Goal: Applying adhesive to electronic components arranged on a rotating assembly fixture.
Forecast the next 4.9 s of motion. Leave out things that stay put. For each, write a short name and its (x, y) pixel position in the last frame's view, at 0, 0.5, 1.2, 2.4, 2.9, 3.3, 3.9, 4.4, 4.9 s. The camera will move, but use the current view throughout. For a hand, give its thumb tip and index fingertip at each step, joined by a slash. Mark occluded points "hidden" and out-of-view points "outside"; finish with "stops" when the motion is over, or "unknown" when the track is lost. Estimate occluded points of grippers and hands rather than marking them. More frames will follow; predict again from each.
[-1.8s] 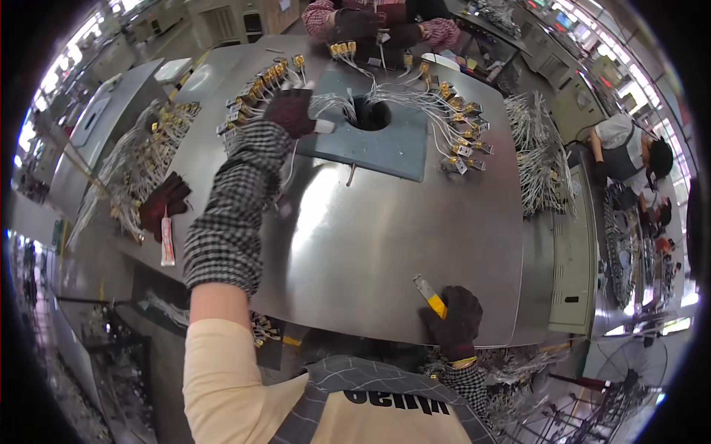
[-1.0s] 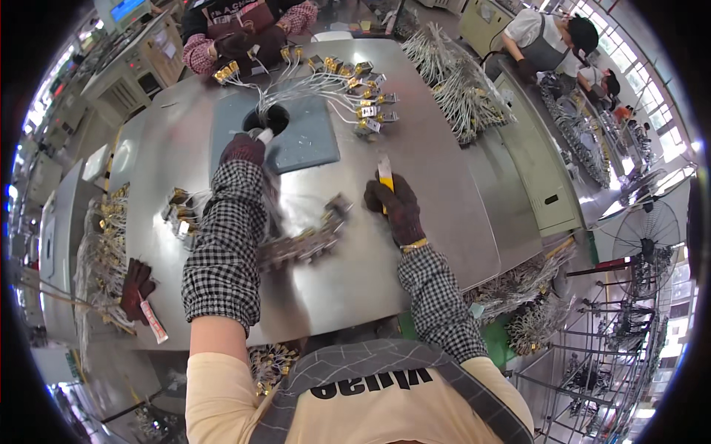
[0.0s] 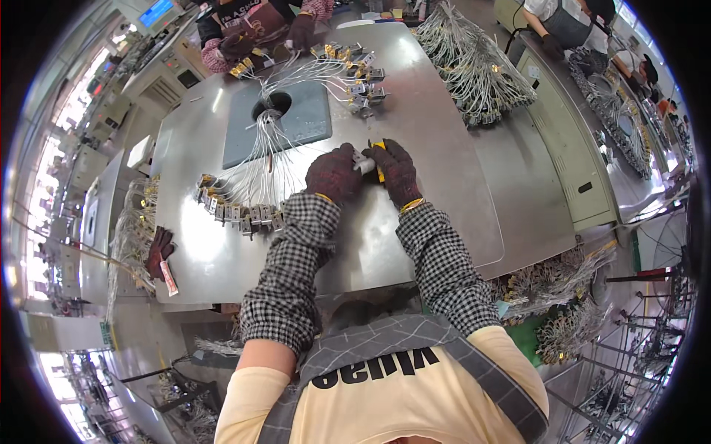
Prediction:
bundle of wired metal components: (264, 194) (264, 197) (267, 195) (272, 185) (276, 185) (275, 185) (277, 186) (276, 187) (277, 175)
yellow-handled blade: (379, 154) (382, 186) (381, 185) (387, 189) (394, 183) (394, 191) (386, 191) (376, 198) (369, 212)
left hand: (366, 168)/(346, 157) (364, 145)/(358, 152) (368, 146)/(361, 152) (357, 158)/(351, 153) (362, 150)/(356, 149) (362, 152)/(353, 149) (359, 152)/(355, 149) (360, 153)/(354, 149) (342, 160)/(333, 145)
right hand: (379, 151)/(372, 148) (391, 190)/(392, 175) (382, 209)/(384, 195) (393, 195)/(395, 181) (395, 198)/(396, 186) (394, 199)/(396, 186) (390, 204)/(392, 194) (377, 214)/(376, 199) (372, 223)/(374, 210)

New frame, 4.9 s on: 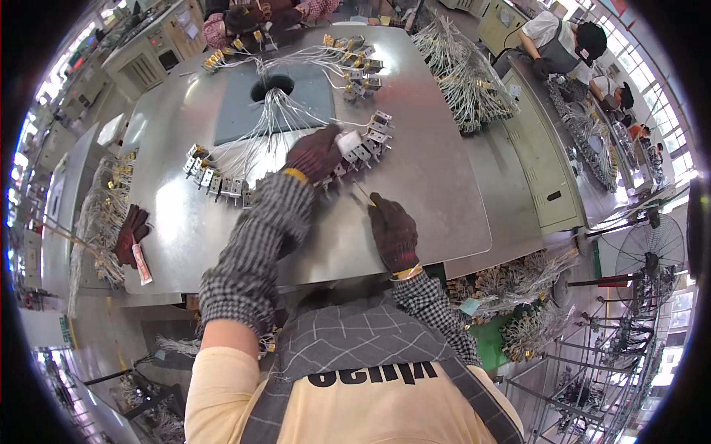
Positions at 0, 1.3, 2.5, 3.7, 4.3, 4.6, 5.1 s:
bundle of wired metal components: (276, 153) (289, 148) (321, 132) (322, 131) (338, 144) (326, 154) (349, 129)
yellow-handled blade: (368, 199) (385, 189) (385, 188) (368, 197) (379, 200) (389, 196) (395, 197)
left hand: (347, 144)/(336, 130) (353, 157)/(348, 146) (357, 162)/(340, 155) (347, 153)/(342, 149) (263, 118)/(257, 111) (233, 164)/(226, 151) (360, 182)/(340, 159)
right hand: (370, 210)/(373, 197) (386, 197)/(389, 183) (391, 196)/(393, 185) (372, 217)/(373, 201) (391, 213)/(393, 199) (394, 210)/(397, 194) (397, 209)/(401, 197)

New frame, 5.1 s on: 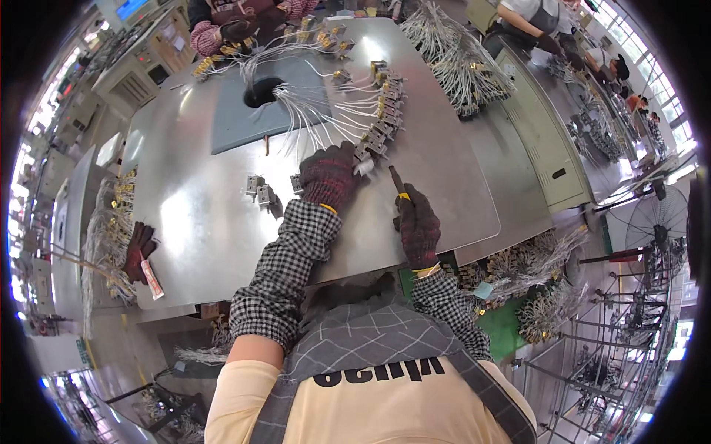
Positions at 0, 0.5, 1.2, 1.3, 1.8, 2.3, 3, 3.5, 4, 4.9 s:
bundle of wired metal components: (349, 124) (352, 118) (352, 113) (351, 113) (348, 116) (354, 110) (353, 116) (357, 114) (356, 112) (363, 112)
yellow-handled blade: (400, 189) (387, 162) (394, 169) (393, 164) (382, 179) (383, 185) (379, 177) (371, 183) (364, 192) (386, 192)
left hand: (364, 177)/(342, 155) (358, 138)/(346, 141) (356, 137)/(348, 140) (356, 137)/(349, 139) (349, 139)/(345, 137) (343, 144)/(338, 135) (361, 152)/(350, 147) (362, 145)/(352, 148) (361, 144)/(354, 144) (352, 164)/(338, 161)
right hand: (403, 201)/(406, 189) (395, 181)/(396, 164) (398, 177)/(400, 165) (397, 179)/(398, 169) (383, 191)/(385, 176) (384, 195)/(387, 190) (388, 191)/(389, 178) (386, 197)/(389, 183) (370, 206)/(371, 191) (387, 203)/(393, 183)

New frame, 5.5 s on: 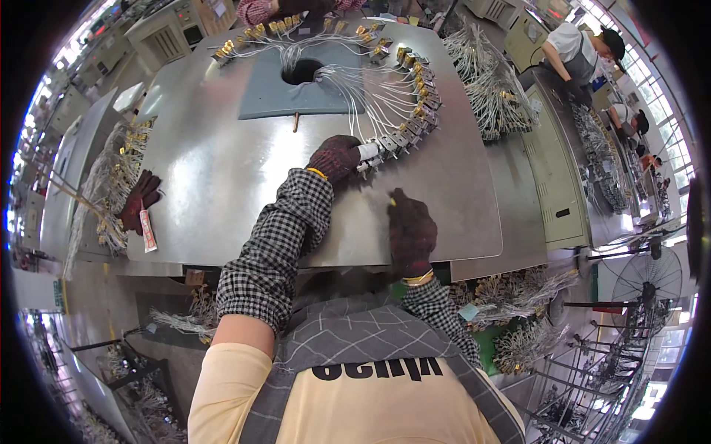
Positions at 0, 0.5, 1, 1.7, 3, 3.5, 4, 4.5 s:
bundle of wired metal components: (394, 111) (402, 103) (415, 100) (406, 99) (339, 164) (345, 170) stops
yellow-handled blade: (390, 199) (403, 198) hidden hidden (416, 213) stops
red and white adhesive tube: (148, 229) (148, 229) (148, 229) (269, 84) (440, 82) (437, 85) (435, 85) (442, 96)
left hand: (376, 148)/(363, 154) (367, 169)/(364, 144) (370, 177)/(371, 169) (363, 188)/(362, 177) (194, 180)/(207, 171) (182, 194)/(189, 184) (183, 191)/(192, 182) (186, 189)/(194, 182)
right hand: (392, 207)/(398, 191) (413, 206)/(413, 196) (196, 202)/(177, 200) (261, 106)/(258, 94) (461, 65)/(439, 67) (449, 64)/(443, 61) (450, 63)/(441, 64) (463, 74)/(450, 75)

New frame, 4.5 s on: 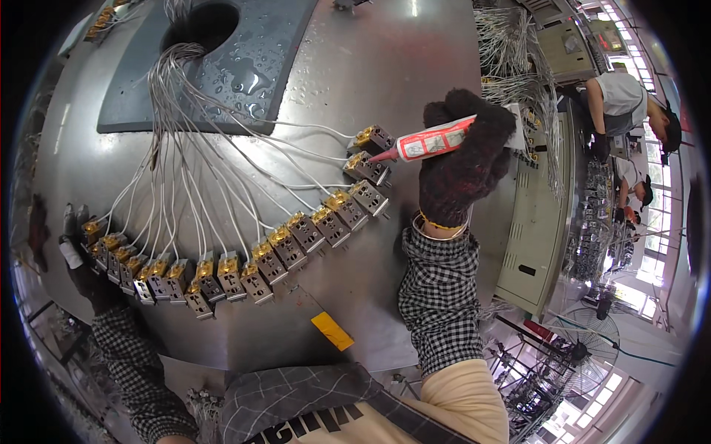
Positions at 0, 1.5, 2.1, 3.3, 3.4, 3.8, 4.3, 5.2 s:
bundle of wired metal components: (229, 238) (229, 238) (229, 238) (229, 238) (229, 238) (229, 238) (229, 238) (310, 212)
red and white adhesive tube: (440, 139) (418, 186) (404, 198) (371, 218) (370, 220) (361, 223) (324, 257) (443, 205)
left hand: (63, 242)/(74, 212) (64, 240)/(75, 210) (64, 239)/(75, 208) (65, 235)/(78, 204) (63, 235)/(76, 204) (64, 235)/(76, 206) (63, 234)/(75, 205) (192, 300)/(149, 225)
right hand: (501, 122)/(473, 99) (467, 161)/(459, 131) (424, 173)/(456, 135) (371, 206)/(429, 190) (367, 208)/(415, 205) (368, 218)/(406, 206) (379, 228)/(345, 205) (509, 191)/(489, 161)

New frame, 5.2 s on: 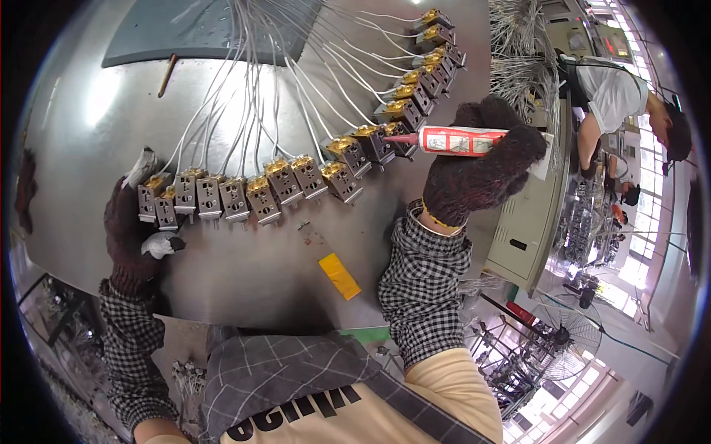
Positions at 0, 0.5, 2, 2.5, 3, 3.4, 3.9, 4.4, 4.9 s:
bundle of wired metal components: (328, 144) (328, 141) (328, 141) (328, 141) (328, 141) (319, 136) (354, 129) (357, 123) (358, 118)
red and white adhesive tube: (467, 141) (453, 133) (410, 158) (403, 159) (385, 161) (354, 173) (413, 148) (406, 148) (386, 147)
left hand: (186, 243)/(145, 164) (171, 245)/(142, 162) (185, 232)/(149, 159) (194, 231)/(155, 152) (196, 228)/(158, 147) (199, 228)/(162, 146) (254, 232)/(215, 154) (269, 223)/(239, 149) (266, 219)/(236, 145)
right hand: (525, 137)/(506, 111) (510, 124)/(490, 103) (482, 144)/(441, 113) (472, 146)/(433, 114) (463, 147)/(422, 112) (440, 161)/(382, 121) (475, 128)/(453, 98) (471, 129)/(459, 102) (453, 132)/(432, 104)

